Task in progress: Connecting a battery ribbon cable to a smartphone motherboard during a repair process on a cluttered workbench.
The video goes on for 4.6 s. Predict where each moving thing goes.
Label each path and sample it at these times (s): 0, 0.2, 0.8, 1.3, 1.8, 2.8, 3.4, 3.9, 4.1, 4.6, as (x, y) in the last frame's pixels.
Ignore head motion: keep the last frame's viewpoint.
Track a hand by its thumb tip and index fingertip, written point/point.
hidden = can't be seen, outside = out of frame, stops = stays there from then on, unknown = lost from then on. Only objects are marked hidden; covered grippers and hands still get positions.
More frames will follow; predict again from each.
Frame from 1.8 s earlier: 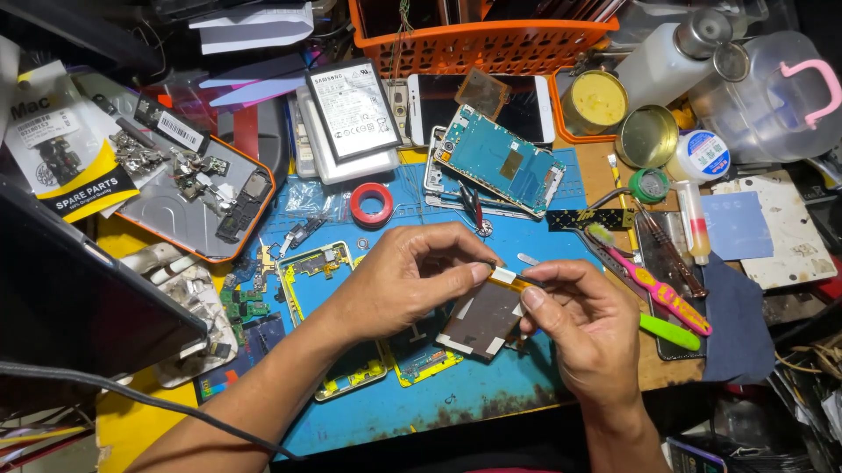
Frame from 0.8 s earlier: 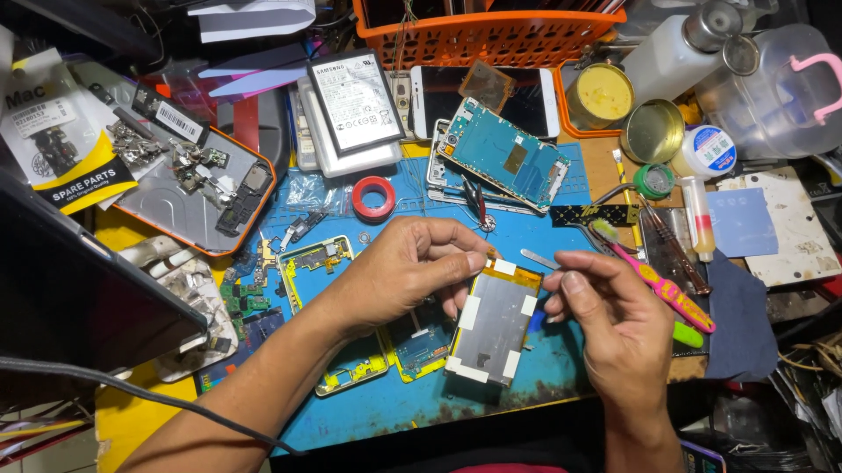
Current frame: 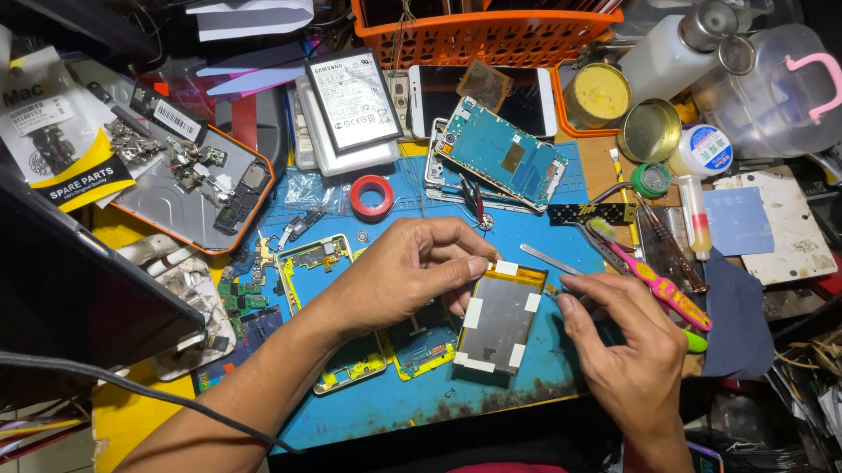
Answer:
black alligator clip lead: (467, 194) (467, 194) (467, 194) (481, 185) (425, 182) (450, 214) (444, 224) stops
red alligator clip lead: (478, 204) (478, 204) (478, 204) hidden hidden hidden (444, 241) (472, 222) (478, 218) (480, 221)
left hand: (487, 264)/(495, 266) (487, 270)/(494, 270) (449, 232)/(441, 222) (443, 221)/(447, 200) (436, 192)/(451, 199) (455, 230)/(462, 230) (449, 236)/(454, 155) (460, 229)/(461, 217) (459, 221)/(463, 214) (460, 223)/(460, 224)
right hand: (566, 298)/(567, 280) (529, 329)/(545, 263) (505, 313)/(511, 294) (478, 201)/(491, 202) (448, 243)/(444, 210) (489, 206)/(489, 162) (465, 221)/(450, 206) (476, 215)/(479, 189) (484, 215)/(490, 200) (485, 215)/(518, 220)

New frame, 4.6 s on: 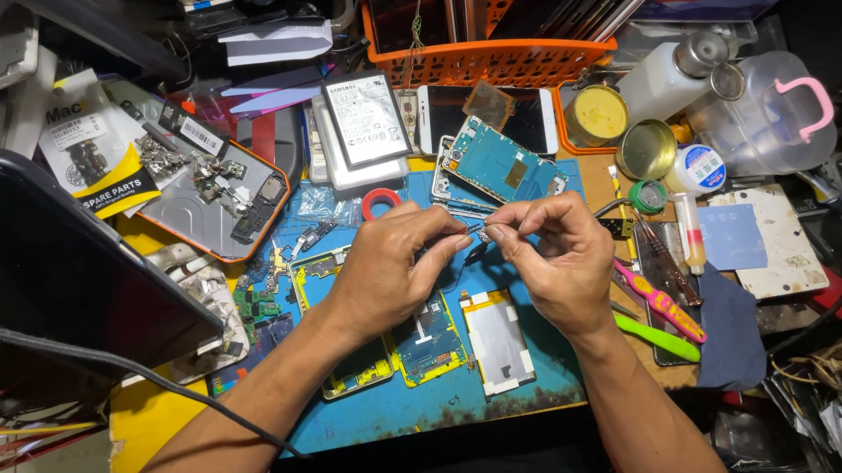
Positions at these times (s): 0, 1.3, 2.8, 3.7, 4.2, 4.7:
black alligator clip lead: (455, 233) (460, 237) hidden (504, 247) (503, 238) (448, 238)
red alligator clip lead: (485, 234) (483, 237) (541, 251) (555, 258) hidden hidden
left hand: (467, 235)/(467, 236) (468, 239)/(467, 240) (503, 306)/(529, 264) (490, 265)/(503, 243) (495, 251)/(492, 236) (458, 249)/(456, 245)
right hand: (490, 228)/(522, 233) (484, 233)/(513, 246) (558, 238)/(561, 196) (544, 273)/(546, 235) (529, 354)/(517, 335) (502, 397)/(488, 353)

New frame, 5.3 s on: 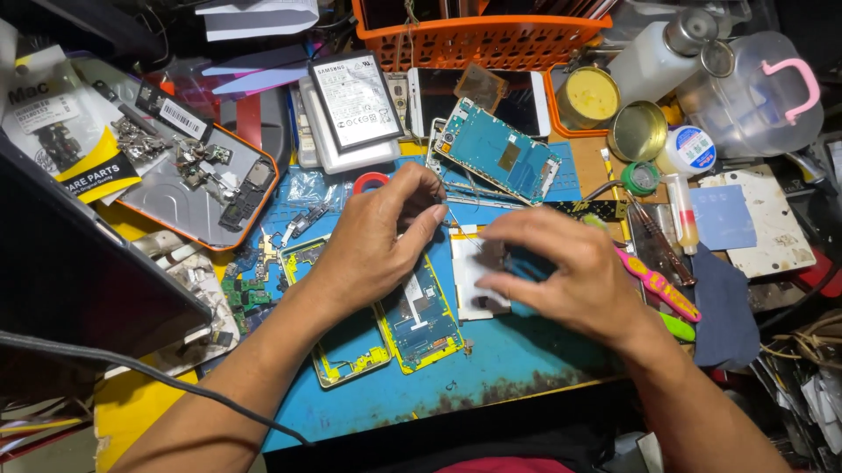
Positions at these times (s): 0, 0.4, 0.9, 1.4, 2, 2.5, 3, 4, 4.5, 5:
stained white square plate: (763, 222) (763, 222) (763, 222) (763, 222) (763, 222) (763, 222) (763, 222) (753, 220) (789, 210) (664, 234)
black alligator clip lead: (435, 200) (416, 190) (441, 220) (438, 216) (442, 233) (441, 235) (426, 220) (433, 213) (436, 213) (447, 239)
red alligator clip lead: hidden hidden hidden hidden (478, 221) (474, 241) (485, 228) (472, 220) stops
left hand: (444, 208)/(439, 202) (414, 182)/(411, 173) (444, 228)/(444, 214) (441, 225)/(442, 210) (435, 240)/(437, 228) (446, 244)/(439, 231) (432, 232)/(433, 220) (425, 210)/(419, 202) (436, 231)/(441, 175) (456, 220)/(478, 200)
right hand: (476, 287)/(481, 236) (445, 211)/(450, 206) (489, 213)/(469, 202) (477, 214)/(460, 204) (479, 213)/(465, 207) (480, 241)/(473, 234) (481, 230)/(478, 221) (773, 228)/(787, 199) outside (748, 254)/(772, 261)

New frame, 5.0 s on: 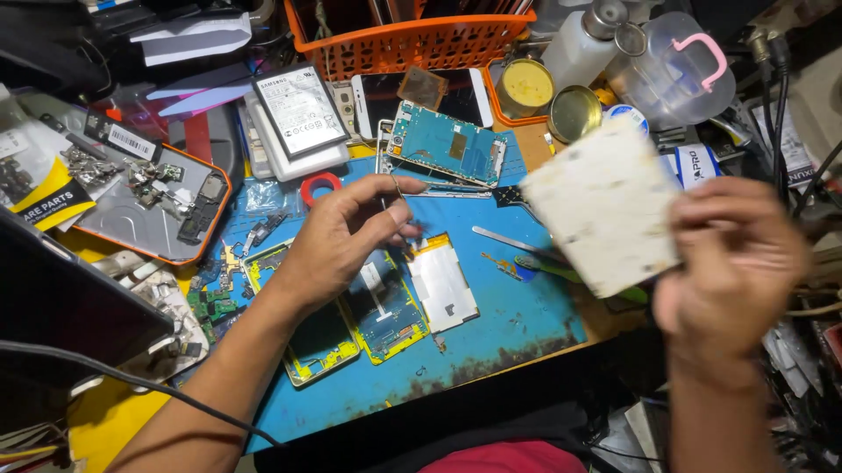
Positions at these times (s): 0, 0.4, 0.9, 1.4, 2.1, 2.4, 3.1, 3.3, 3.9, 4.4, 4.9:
silver phone battery with orange tape: (441, 282) (441, 282) (452, 270) (437, 201) (475, 290) (455, 270) stops
stained white square plate: (608, 206) (375, 160) (378, 155) (412, 198) (467, 288) (449, 268) (454, 279) stops
black alligator clip lead: (399, 230) hidden hidden hidden (369, 220) (377, 216) (396, 207) (370, 175) (388, 198) (390, 206) (395, 218)
red alligator clip lead: (426, 212) (426, 212) (426, 212) (426, 212) (426, 212) (426, 212) (426, 212) (426, 212) (426, 212) (423, 200) (453, 195)
left hand: (403, 211)/(425, 191) (330, 151)/(337, 160) (318, 146)/(331, 159) (369, 180)/(377, 192) (360, 171)/(391, 161) (375, 154)/(398, 136) (398, 184)/(412, 158) (390, 183)/(377, 128) (392, 202)/(402, 187) (398, 212)/(400, 205) (398, 226)/(400, 217)
right hand: (684, 216)/(702, 219) (468, 218)/(480, 189) (446, 292)/(448, 237) (433, 231)/(433, 187) (448, 323)/(471, 271) (420, 306)/(458, 247) (411, 212)/(406, 198) (443, 158)/(444, 149) (463, 182)/(456, 165) (449, 199)/(420, 181) (443, 194)/(441, 181)

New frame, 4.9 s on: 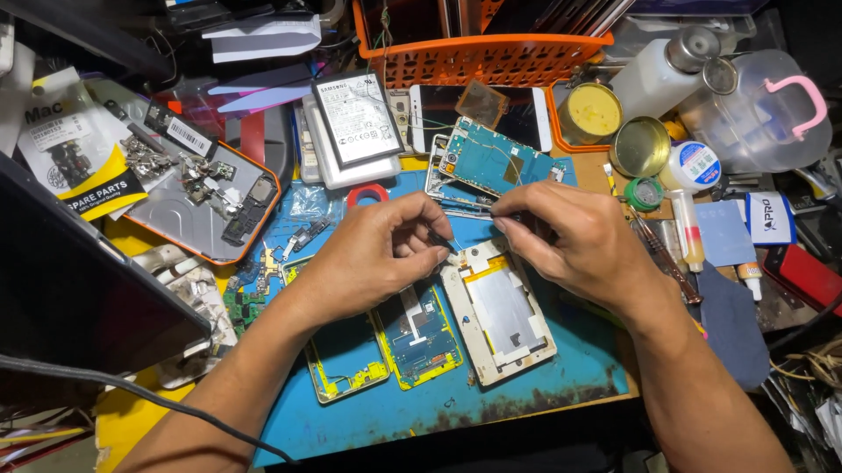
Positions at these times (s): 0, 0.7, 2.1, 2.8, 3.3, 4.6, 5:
red alligator clip lead: (507, 226) (493, 265) (469, 255) stops
right hand: (497, 225)/(496, 211) (500, 269)/(494, 260) (474, 263)/(472, 258) stops

